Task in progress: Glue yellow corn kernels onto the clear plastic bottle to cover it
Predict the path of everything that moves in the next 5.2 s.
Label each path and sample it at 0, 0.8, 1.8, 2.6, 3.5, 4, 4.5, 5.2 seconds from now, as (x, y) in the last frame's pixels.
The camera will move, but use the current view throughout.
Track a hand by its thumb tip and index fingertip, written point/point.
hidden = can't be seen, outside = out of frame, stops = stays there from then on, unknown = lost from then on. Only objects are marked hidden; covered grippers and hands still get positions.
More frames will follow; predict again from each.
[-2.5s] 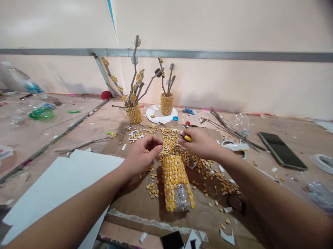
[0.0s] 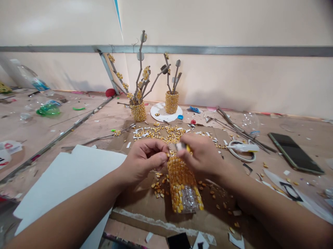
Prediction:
yellow utility knife: (185, 147) (194, 149) (190, 171) (200, 134) (234, 184) (232, 190) (243, 213) (269, 247)
plastic bottle covered in corn kernels: (183, 185) (183, 185) (184, 185) (210, 174) stops
left hand: (171, 156)/(168, 159) (179, 154)/(173, 155) (175, 170)/(179, 157) (161, 138)/(158, 143) (163, 147)/(166, 148) (166, 145)/(166, 148) (189, 163)/(183, 171) (239, 200)/(231, 201)
right hand: (177, 149)/(189, 152) (176, 153)/(181, 158) (192, 182)/(188, 178) (190, 137)/(200, 143) (233, 187)/(223, 183) (227, 186)/(223, 186) (227, 191)/(225, 189) (245, 214)/(238, 202)

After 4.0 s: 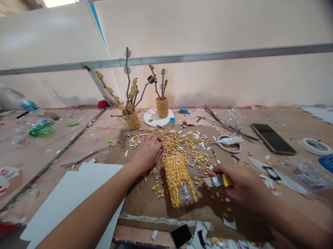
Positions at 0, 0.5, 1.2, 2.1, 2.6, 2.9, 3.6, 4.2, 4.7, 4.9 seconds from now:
yellow utility knife: (222, 181) (228, 198) (245, 219) (228, 193) (228, 193) (228, 194) (244, 185) (246, 210) (198, 173) (194, 180)
left hand: (162, 148)/(162, 152) (180, 163)/(177, 171) (221, 187)/(217, 189) (213, 184)/(213, 188) (215, 184)/(215, 188) (214, 187)/(213, 192) (213, 189)/(212, 194) (206, 171)/(207, 174) (179, 168)/(182, 156) (180, 170)/(184, 156)
right hand: (218, 178)/(214, 179) (215, 182)/(213, 180) (226, 197)/(221, 189) (224, 210)/(223, 191) (225, 211)/(223, 193) (228, 214)/(223, 193) (226, 177)/(230, 180) (222, 184)/(215, 182) (190, 179)/(197, 184) (196, 183)/(193, 184)

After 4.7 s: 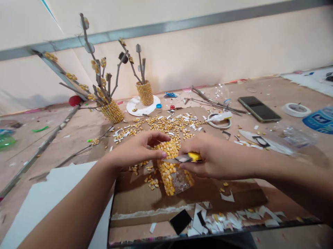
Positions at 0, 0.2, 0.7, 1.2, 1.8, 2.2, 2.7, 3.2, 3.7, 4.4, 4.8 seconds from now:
yellow utility knife: (189, 158) (186, 165) (186, 160) (183, 148) (196, 159) (193, 159) (209, 133) (186, 122) (179, 130) (176, 139) (198, 139)
left hand: (168, 156)/(171, 142) (170, 158)/(173, 142) (169, 157)/(173, 142) (171, 158)/(175, 142) (168, 149)/(171, 136) (161, 133)/(158, 129) (167, 137)/(167, 133) (165, 137)/(168, 138) (162, 133)/(159, 136) (168, 143)/(166, 148) (169, 139)/(167, 144)
right hand: (181, 166)/(189, 169) (188, 168)/(185, 170) (183, 167)/(183, 166) (179, 164)/(179, 156) (200, 163)/(196, 165) (198, 165)/(196, 166) (194, 147)/(200, 149) (163, 135)/(167, 137) (168, 140)/(179, 137) (169, 137)/(181, 136) (175, 137)/(169, 134)

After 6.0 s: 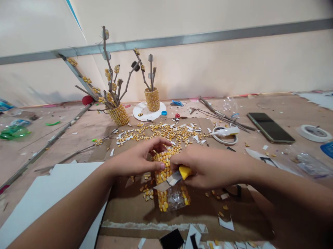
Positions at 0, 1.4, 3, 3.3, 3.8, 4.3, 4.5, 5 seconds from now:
yellow utility knife: (179, 174) (195, 150) (205, 145) (189, 142) (187, 152) (178, 157) (178, 157) (176, 162)
yellow corn kernel: hidden hidden hidden hidden hidden (167, 151) (167, 154) (167, 158)
left hand: (168, 169)/(172, 148) (152, 130)/(149, 135) (158, 134)/(157, 135) (172, 155)/(173, 152) (176, 156)/(172, 156) (169, 154)/(166, 152) (169, 157)/(167, 155) (172, 161)/(166, 163)
right hand: (185, 181)/(182, 179) (205, 157)/(201, 159) (204, 159)/(205, 156) (181, 157)/(191, 155) (181, 152)/(178, 155) (171, 167)/(179, 158) (169, 168)/(179, 160) (169, 175)/(178, 164)

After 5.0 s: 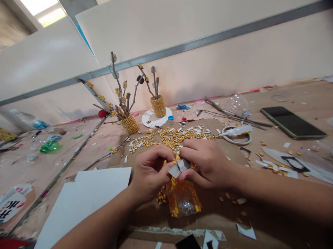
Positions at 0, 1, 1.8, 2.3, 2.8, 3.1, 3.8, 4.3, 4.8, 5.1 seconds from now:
yellow utility knife: (183, 165) (203, 164) (193, 168) (192, 168) (192, 165) (192, 164) (189, 165) (189, 167) (198, 143) (203, 133)
left hand: (178, 164)/(174, 166) (183, 172)/(184, 154) (178, 199)/(186, 155) (179, 199)/(186, 155) (180, 198)/(189, 156) (180, 199)/(189, 155) (179, 199)/(188, 156) (180, 198)/(188, 155) (178, 198)/(187, 153) (171, 148)/(170, 148)
right hand: (176, 177)/(187, 167) (196, 176)/(203, 180) (196, 184)/(201, 184) (196, 187)/(199, 183) (195, 188)/(199, 182) (195, 186)/(198, 180) (187, 186)/(190, 181) (187, 187)/(192, 182) (189, 153)/(194, 157) (201, 142)/(198, 143)

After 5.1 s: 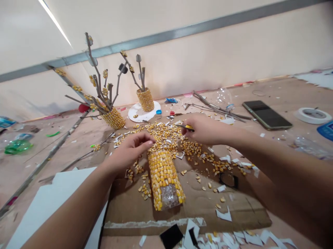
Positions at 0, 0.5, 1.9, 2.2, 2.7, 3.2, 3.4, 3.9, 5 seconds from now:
yellow utility knife: (188, 127) (187, 136) (185, 133) (184, 133) (183, 134) (184, 135) (183, 136) (182, 136) (174, 165)
left hand: (155, 144)/(155, 144) (147, 133)/(142, 144) (140, 148)/(147, 148) (146, 144)/(153, 141) (146, 143)/(150, 142) (147, 143)/(152, 144) (145, 142)/(150, 142) (147, 141)/(149, 142) (157, 147)/(160, 155)
right hand: (186, 136)/(184, 137) (190, 144)/(187, 146) (180, 137)/(186, 142) (178, 137)/(185, 141) (178, 139)/(183, 142) (178, 141)/(182, 143) (178, 141)/(183, 143) (177, 141)/(183, 144) (174, 154)/(157, 154)

